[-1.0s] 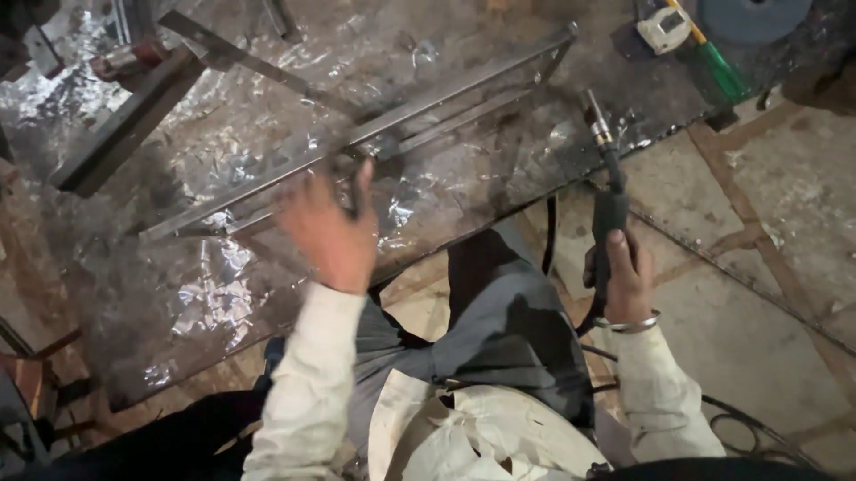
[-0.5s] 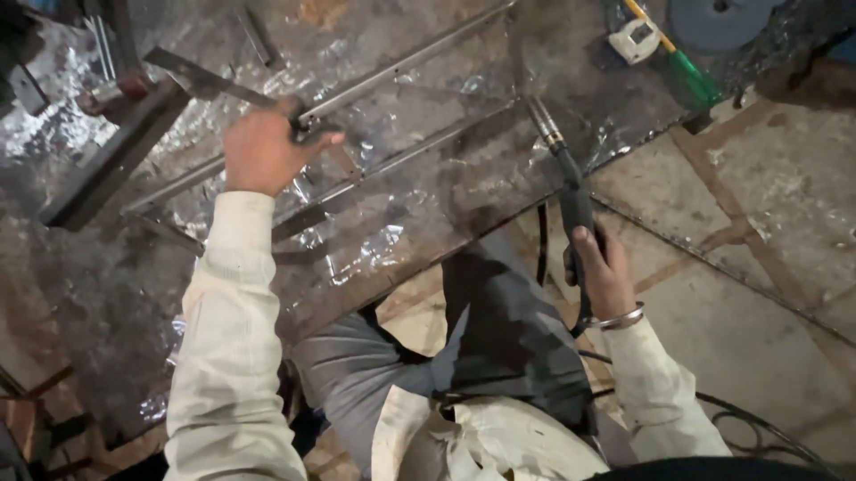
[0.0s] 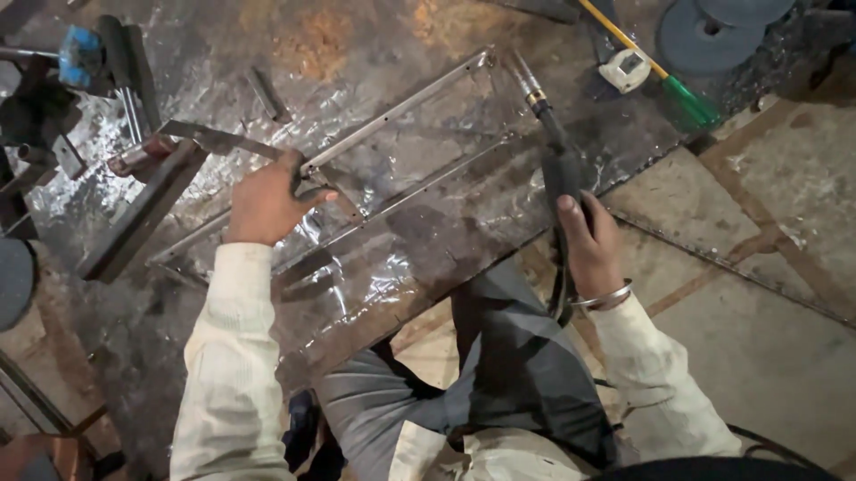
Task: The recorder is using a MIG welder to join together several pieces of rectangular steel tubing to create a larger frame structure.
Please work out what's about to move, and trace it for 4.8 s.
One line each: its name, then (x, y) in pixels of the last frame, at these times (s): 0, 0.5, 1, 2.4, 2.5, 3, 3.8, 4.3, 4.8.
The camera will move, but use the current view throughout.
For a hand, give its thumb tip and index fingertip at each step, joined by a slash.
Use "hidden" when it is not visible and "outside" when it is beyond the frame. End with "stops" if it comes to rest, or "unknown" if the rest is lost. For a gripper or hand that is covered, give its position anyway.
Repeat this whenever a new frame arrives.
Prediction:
MIG welding torch: (560, 171) (547, 167) (545, 171) (549, 173) (550, 173) (549, 175) (544, 178) (575, 215) (567, 232)
left hand: (336, 196)/(297, 163) (336, 203)/(297, 174) (338, 200)/(302, 187) (340, 196)/(299, 180) (340, 198)/(300, 175) (343, 197)/(301, 184) (342, 197)/(304, 182) (337, 200)/(302, 174) (333, 193)/(294, 164)
right hand: (566, 199)/(565, 199) (554, 193)/(546, 196) (553, 195)/(540, 208) (556, 198)/(544, 207) (556, 198)/(546, 204) (556, 200)/(546, 212) (551, 203)/(540, 217) (585, 237)/(574, 257) (576, 252)/(566, 258)

